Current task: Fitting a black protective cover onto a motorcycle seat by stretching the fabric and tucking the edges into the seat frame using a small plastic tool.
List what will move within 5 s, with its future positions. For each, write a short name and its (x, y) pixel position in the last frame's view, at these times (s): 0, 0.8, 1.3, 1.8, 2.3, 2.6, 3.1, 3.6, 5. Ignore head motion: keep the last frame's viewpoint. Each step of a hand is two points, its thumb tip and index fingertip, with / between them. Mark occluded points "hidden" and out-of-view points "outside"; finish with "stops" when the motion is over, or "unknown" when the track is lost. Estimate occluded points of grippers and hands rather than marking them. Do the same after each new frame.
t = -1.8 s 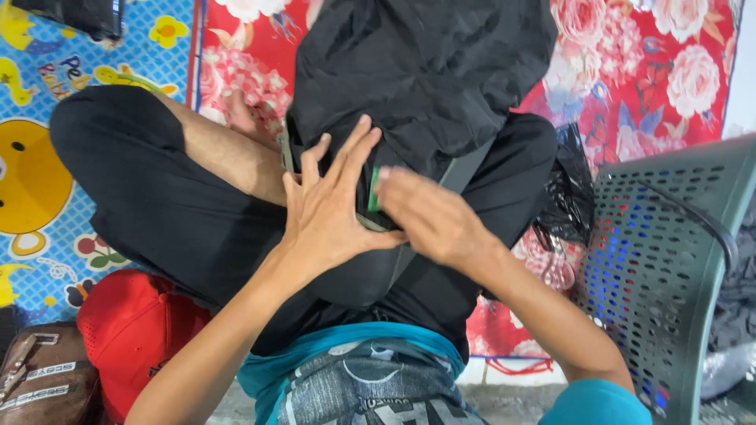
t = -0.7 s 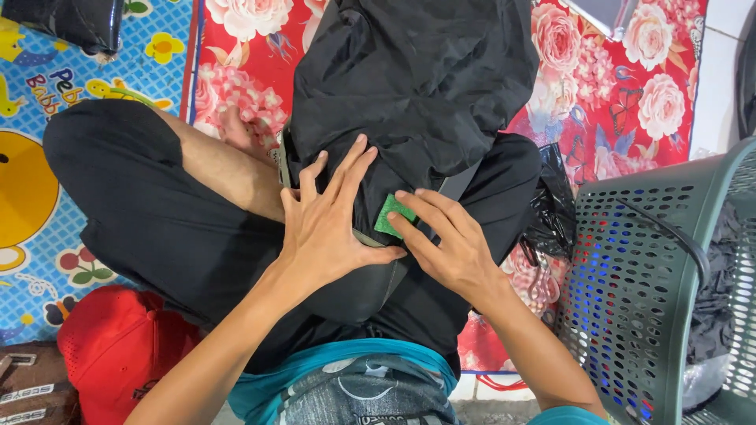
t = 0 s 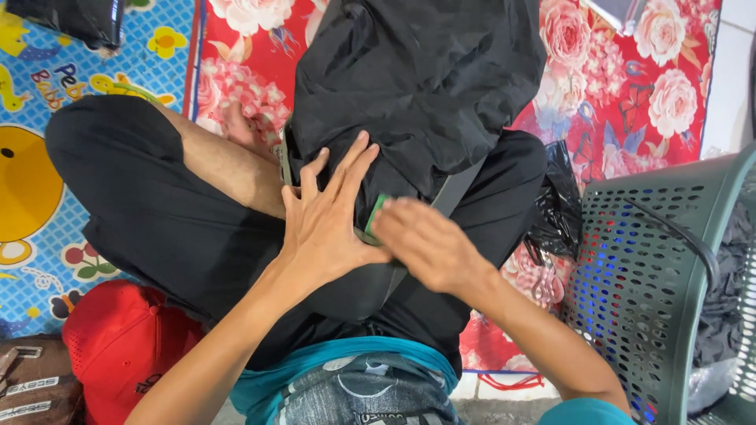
small green plastic tool: (378, 216) (381, 225) (376, 223) (444, 201) (507, 233) (536, 248) (575, 267) stops
black fabric seat cover: (411, 94) (411, 96) (411, 95) (411, 97) (410, 94) (433, 79) (466, 80) (473, 82) (491, 90)
left hand: (394, 255)/(371, 146) (389, 254)/(373, 147) (390, 253)/(373, 149) (398, 256)/(371, 148) (376, 239)/(349, 183) (326, 212)/(311, 231) (314, 179)/(320, 181) (314, 182)/(347, 170) (488, 196)/(495, 202)
right hand: (386, 243)/(380, 216) (393, 249)/(382, 228) (384, 245)/(373, 225) (458, 212)/(452, 203) (519, 242)/(524, 233) (498, 189)/(500, 192) (457, 189)/(460, 194) (452, 184)/(462, 176) (511, 220)/(511, 214)

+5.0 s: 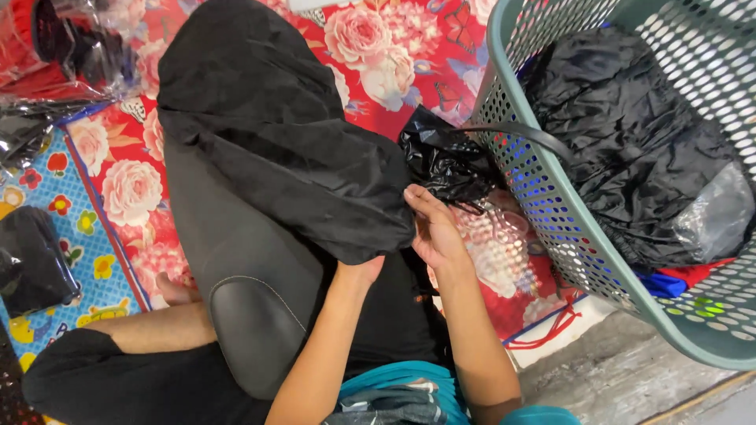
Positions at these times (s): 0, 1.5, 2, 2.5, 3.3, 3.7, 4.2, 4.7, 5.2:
black fabric seat cover: (283, 136) (274, 148) (255, 156) (252, 155) (272, 148) (254, 148) (268, 148) (234, 120) (240, 41)
dark gray motorcycle seat: (242, 207) (242, 207) (242, 207) (242, 207) (242, 207) (242, 207) (242, 207) (242, 207) (146, 199)
left hand: (359, 202)/(363, 204) (325, 217)/(332, 210) (281, 226)/(289, 213) (258, 223)/(267, 202) (327, 192)/(333, 168) (297, 176)/(316, 172) (330, 219)/(347, 193) (252, 207)/(244, 181) (228, 197)/(202, 171)
right hand: (409, 197)/(410, 191) (383, 190)/(386, 148) (366, 180)/(332, 192) (370, 183)/(354, 174) (308, 270)/(298, 218) (288, 323)/(274, 283) (389, 185)/(367, 201) (332, 45)/(317, 60) outside

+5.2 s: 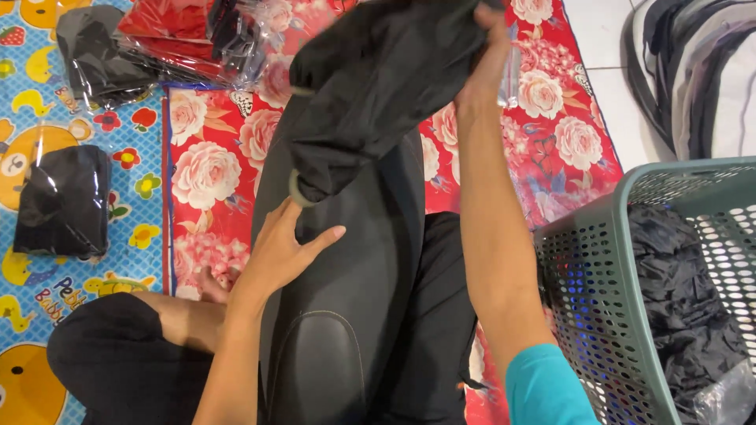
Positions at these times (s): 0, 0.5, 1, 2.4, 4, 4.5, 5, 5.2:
black fabric seat cover: (380, 89) (403, 110) (397, 115) (375, 151) hidden hidden (643, 165) (728, 182)
dark gray motorcycle seat: (343, 242) (345, 234) (358, 235) (260, 149) (295, 163) (303, 155) (292, 181) (289, 188)
left hand: (337, 230)/(312, 192) (287, 212)/(256, 222) (290, 214)/(272, 230) (207, 112)/(216, 91) (255, 114)/(245, 113) (298, 122)/(300, 126) (321, 222)/(341, 243) (306, 226)/(325, 247)
right hand: (475, 22)/(460, 12) (464, 106)/(463, 116) (444, 120)/(445, 136) (428, 178)/(418, 177) (694, 237)/(710, 228) unknown

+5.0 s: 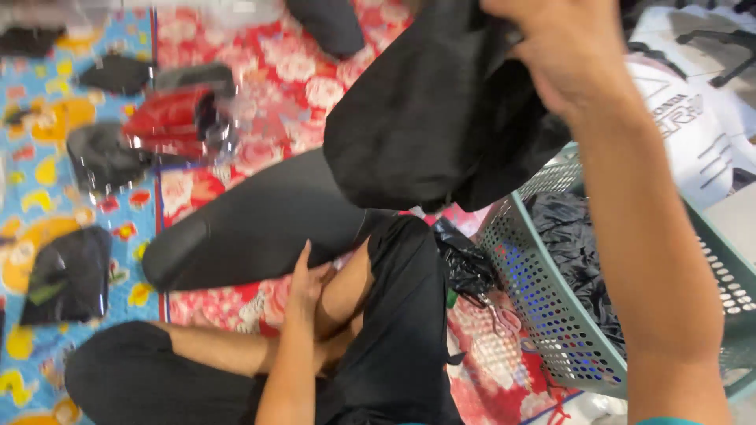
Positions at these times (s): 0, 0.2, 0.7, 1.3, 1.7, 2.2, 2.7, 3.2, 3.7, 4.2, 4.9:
black fabric seat cover: (443, 118) (472, 113) (500, 114) (378, 104) (322, 109) (250, 234) (256, 242) (318, 230) (324, 223) (322, 222) (301, 197)
dark gray motorcycle seat: (278, 222) (277, 231) (273, 236) (294, 201) stops
left hand: (304, 245)/(326, 265) (292, 252)/(314, 273) (269, 276)/(290, 288) (379, 237)/(326, 227) (108, 187)/(89, 160) (34, 217)/(28, 213) (135, 273)/(107, 255) (128, 237)/(120, 230) (216, 283)/(194, 250) (196, 262)/(189, 250) (88, 237)/(85, 241)
right hand: outside (491, 25)/outside (513, 28)/outside (389, 75)/outside (381, 84)/(397, 48) (384, 195)/(389, 197) (385, 210)/(379, 169) (456, 160)/(437, 150) (458, 181)/(452, 160) (464, 171)/(452, 172) (487, 141)/(476, 135)

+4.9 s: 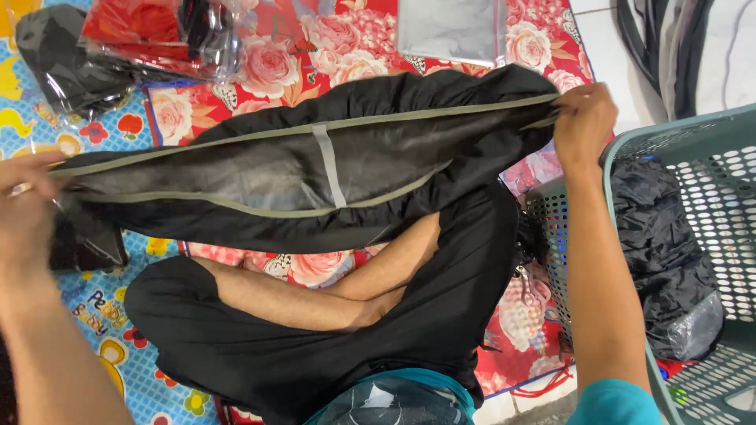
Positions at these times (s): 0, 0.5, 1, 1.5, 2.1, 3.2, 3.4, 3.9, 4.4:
black fabric seat cover: (325, 163) (309, 142) (304, 140) (309, 174) (313, 169) (311, 184) stops
left hand: (54, 186)/(50, 195) (95, 216)/(40, 164) (30, 201)/(4, 174) (117, 223)/(92, 214) (100, 197)/(111, 197) (110, 245)/(114, 242) (102, 248)/(97, 241) (125, 241)/(121, 230) (117, 245)/(120, 233)
right hand: (569, 112)/(555, 102) (536, 118)/(546, 100) (578, 104)/(567, 98) (522, 166)/(521, 158) (501, 151)/(493, 150) (513, 171)/(513, 162) (511, 170)/(514, 162) (496, 173)/(497, 163) (505, 181)/(506, 160)

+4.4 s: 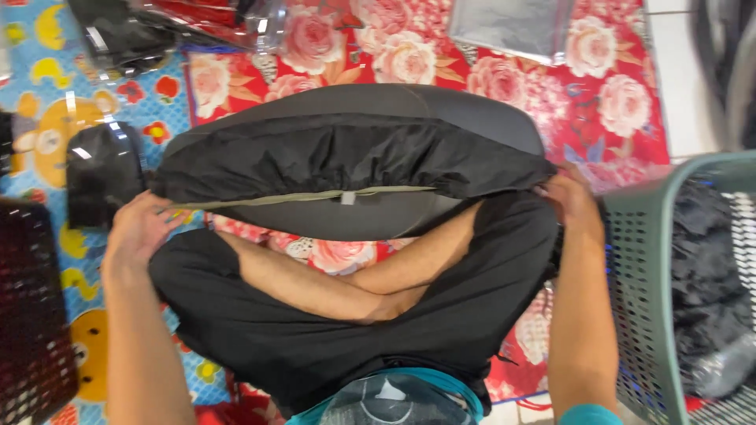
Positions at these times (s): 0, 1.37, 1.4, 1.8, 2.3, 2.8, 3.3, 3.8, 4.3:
black fabric seat cover: (348, 162) (375, 152) (377, 151) (375, 154) (380, 148) (380, 147) (385, 145) (390, 151) (353, 150)
left hand: (162, 204)/(165, 192) (358, 105)/(362, 100) (374, 105)/(378, 101) (419, 131)/(418, 120) (419, 108)/(413, 107) (411, 71)/(403, 72) (448, 89)/(439, 91) (437, 82)/(430, 87) (484, 101)/(477, 102)
right hand: (554, 185)/(558, 163) (463, 131)/(470, 112) (456, 137)/(460, 121) (450, 157)/(447, 155) (451, 154)/(449, 153) (453, 153)/(452, 154) (530, 144)/(544, 153) (531, 143)/(533, 147) (525, 152)/(526, 149)

